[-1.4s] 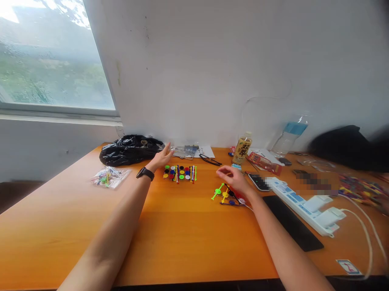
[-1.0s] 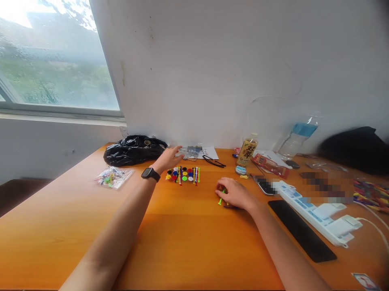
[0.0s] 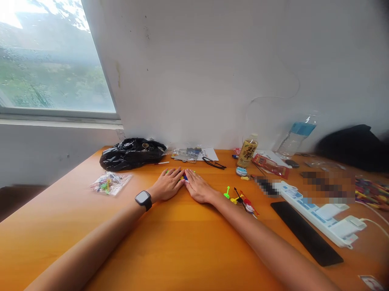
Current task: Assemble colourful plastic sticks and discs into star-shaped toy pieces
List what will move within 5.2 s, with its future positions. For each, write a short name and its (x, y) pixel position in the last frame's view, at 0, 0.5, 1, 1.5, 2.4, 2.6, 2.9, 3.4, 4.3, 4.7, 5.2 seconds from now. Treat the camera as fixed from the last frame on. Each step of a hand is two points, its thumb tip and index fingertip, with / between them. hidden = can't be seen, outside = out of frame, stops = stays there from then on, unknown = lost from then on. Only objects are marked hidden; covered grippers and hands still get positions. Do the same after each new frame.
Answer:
pile of colourful sticks and discs: (184, 177) (180, 181) (174, 177) (179, 177) stops
green plastic stick: (227, 193) (227, 193) (220, 191) (204, 160) (199, 169) (199, 166) (203, 174) (207, 180) stops
green plastic disc: (227, 196) (224, 193) (220, 190) (204, 161) (199, 165) (197, 168) (196, 171) (194, 176) stops
yellow plastic stick: (235, 200) (235, 200) (235, 200) (235, 200) (235, 200) (235, 200) (235, 200) (231, 204) (212, 165) (199, 157) (200, 163)
yellow plastic disc: (233, 200) (233, 200) (233, 200) (233, 200) (233, 200) (233, 200) (233, 200) (232, 201) (212, 168) (198, 160) (200, 162)
left hand: (184, 182)/(186, 172) (180, 185)/(181, 172) (190, 199)/(196, 186) (202, 162)/(203, 154) (203, 172)/(200, 168) (203, 175)/(199, 173) (200, 178)/(199, 176) (196, 178)/(196, 173) (195, 164)/(196, 163) (199, 164)/(198, 159) (178, 172)/(178, 174)
right hand: (183, 183)/(185, 172) (194, 183)/(195, 177) (222, 194)/(218, 190) (202, 165)/(203, 161) (200, 170)/(200, 167) (198, 172)/(200, 171) (204, 177)/(203, 175) (237, 208)/(229, 198) (205, 163)/(208, 164) (197, 159)/(199, 159) (199, 164)/(201, 161)

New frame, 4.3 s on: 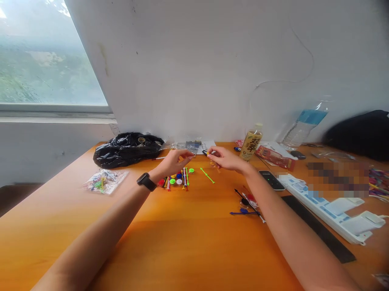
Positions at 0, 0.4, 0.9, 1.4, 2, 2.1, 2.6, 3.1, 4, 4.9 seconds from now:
yellow plastic stick: (213, 159) (197, 151) (199, 158) (198, 162) (198, 163) (198, 163) (196, 164) (209, 171) (208, 176) (208, 176)
yellow plastic disc: (212, 162) (196, 155) (198, 157) (197, 159) (197, 160) (198, 160) (197, 158) (195, 165) (192, 176) (191, 177)
black plastic stick: (244, 198) (244, 198) (244, 198) (244, 198) (244, 198) (244, 198) (244, 198) (244, 198) (234, 191) (196, 160)
black plastic disc: (244, 202) (244, 202) (244, 202) (244, 202) (244, 202) (244, 202) (244, 202) (244, 202) (233, 189) (197, 158)
left hand: (193, 158)/(196, 158) (198, 159)/(197, 154) (176, 168)/(176, 169) (179, 171)/(178, 172) (163, 164)/(163, 165) (161, 167)/(160, 168) (201, 166)/(200, 165) (203, 184)/(204, 183) (195, 179)/(196, 176) (202, 162)/(198, 157)
right hand: (205, 157)/(209, 158) (195, 154)/(198, 153) (198, 158)/(200, 155) (197, 162)/(198, 158) (197, 163)/(199, 160) (197, 163)/(199, 160) (197, 165)/(198, 163) (209, 173)/(208, 170) (226, 183)/(221, 181) (199, 160)/(199, 159)

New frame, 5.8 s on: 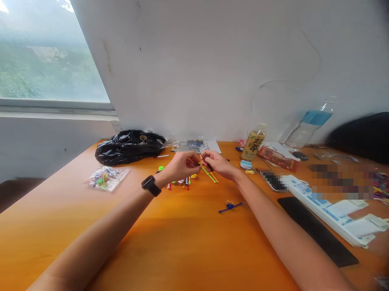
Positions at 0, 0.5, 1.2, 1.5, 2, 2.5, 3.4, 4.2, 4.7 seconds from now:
black plastic stick: (205, 162) (215, 174) stops
black plastic disc: (198, 163) (202, 190) (195, 182) stops
blue plastic stick: (230, 208) (230, 208) (230, 207) (228, 208) (210, 173) (199, 154) (215, 163) (218, 175) (218, 175)
blue plastic disc: (230, 205) (230, 205) (229, 204) (228, 205) (205, 174) (197, 152) (202, 165) (200, 171) (200, 171)
left hand: (201, 170)/(199, 167) (202, 195)/(201, 191) (195, 184)/(198, 181) (198, 186)/(199, 182) (198, 162)/(197, 164) (201, 155)/(199, 152) (206, 168)/(206, 166) (201, 173)/(202, 173) (201, 171)/(200, 168)
right hand: (204, 161)/(203, 162) (217, 171)/(215, 170) (230, 205)/(224, 201) (230, 203)/(225, 196) (210, 177)/(205, 175) (200, 155)/(199, 152) (210, 165)/(209, 161) (251, 193)/(248, 188) (245, 186)/(241, 182)

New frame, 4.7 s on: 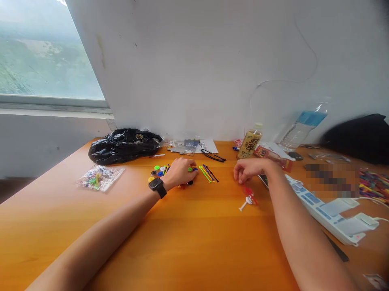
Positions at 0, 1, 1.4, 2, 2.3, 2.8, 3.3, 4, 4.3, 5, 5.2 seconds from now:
red plastic stick: (248, 192) (206, 158) (199, 155) (207, 163) (211, 172) (216, 179) stops
red plastic disc: (249, 192) (206, 154) (199, 151) (197, 166) (199, 179) (196, 175) stops
white plastic stick: (246, 203) (246, 203) (246, 203) (246, 203) (246, 203) (244, 198) (212, 160) (197, 145) (202, 143) (207, 159) (209, 169)
white plastic disc: (249, 200) (249, 200) (249, 200) (249, 200) (249, 200) (245, 195) (211, 156) (197, 146) (198, 149) (204, 183) (206, 189)
left hand: (197, 171)/(196, 168) (205, 154)/(204, 153) (202, 155)/(199, 152) (204, 172)/(204, 171) (202, 182)/(202, 183) (197, 177)/(197, 178) (205, 162)/(208, 156) (201, 151)/(196, 146) (202, 154)/(200, 147) (202, 173)/(205, 171) (203, 190)/(204, 191)
right hand: (241, 186)/(237, 181) (206, 145)/(205, 139) (199, 152)/(200, 144) (204, 165)/(204, 163) (209, 175)/(210, 173) (246, 198)/(239, 189) (215, 154)/(213, 155) (199, 146)/(199, 145) (200, 150)/(200, 147) (204, 161)/(203, 161) (207, 173)/(210, 172)

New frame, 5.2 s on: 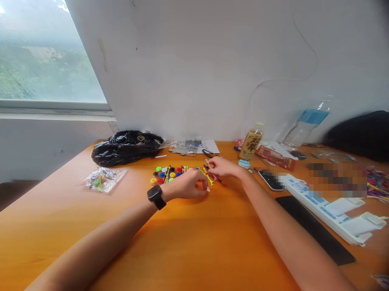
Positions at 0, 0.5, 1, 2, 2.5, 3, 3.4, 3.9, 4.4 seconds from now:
pile of colourful sticks and discs: (167, 174) (167, 174) (167, 174) (174, 176) (175, 177) (175, 177) (175, 177) (178, 176) (181, 176)
blue plastic stick: (212, 174) (209, 169) (208, 171) (208, 175) (209, 174) (205, 173) (204, 172) hidden hidden
red plastic stick: (216, 180) (215, 184) (213, 187) (212, 184) (210, 181) (207, 182) (207, 184) hidden hidden
white plastic stick: (210, 170) (207, 178) (207, 176) (206, 178) (206, 177) (204, 179) (205, 180) hidden hidden
white plastic disc: (207, 189) (200, 183) stops
left hand: (205, 191)/(206, 191) (199, 181)/(201, 184) (190, 165)/(193, 165) (163, 175)/(168, 166) (164, 174)/(167, 167) (164, 175)/(167, 168) (164, 176)/(167, 168) (174, 178)/(175, 165) (181, 177)/(183, 165)
right hand: (209, 173)/(211, 172) (204, 175)/(210, 172) (205, 172)/(206, 170) (212, 193)/(208, 173) (210, 184)/(208, 169) (207, 190)/(203, 178) (204, 193)/(201, 175) (192, 183)/(191, 164) (188, 182)/(186, 165)

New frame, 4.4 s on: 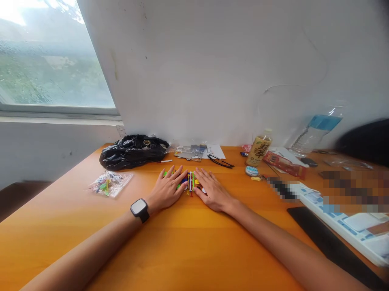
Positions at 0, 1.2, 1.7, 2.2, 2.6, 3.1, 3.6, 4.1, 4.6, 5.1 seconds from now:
clear bag of toy pieces: (111, 184) (111, 184) (111, 184) (112, 184) (146, 171) (229, 158) (236, 169) (236, 168) (229, 182) (233, 179)
pile of colourful sticks and discs: (188, 183) (183, 181) (173, 184) stops
yellow plastic disc: (197, 182) (187, 179) (187, 179) (187, 179) (187, 179) hidden hidden hidden hidden hidden
white plastic disc: (204, 191) (193, 188) stops
left hand: (187, 183)/(190, 171) (180, 185)/(183, 170) (154, 186)/(152, 166) (120, 185)/(113, 173) (143, 164)/(150, 164) (220, 146)/(216, 151) (226, 166)/(212, 166) (219, 165)/(219, 167) (213, 180)/(219, 174) (215, 183)/(221, 173)
right hand: (194, 189)/(193, 171) (183, 185)/(184, 167) (204, 192)/(206, 175) (205, 192)/(207, 176) (203, 175)/(203, 167) (229, 157)/(226, 151) (245, 165)/(236, 153) (247, 160)/(244, 161) (239, 165)/(241, 165) (233, 169)/(239, 169)

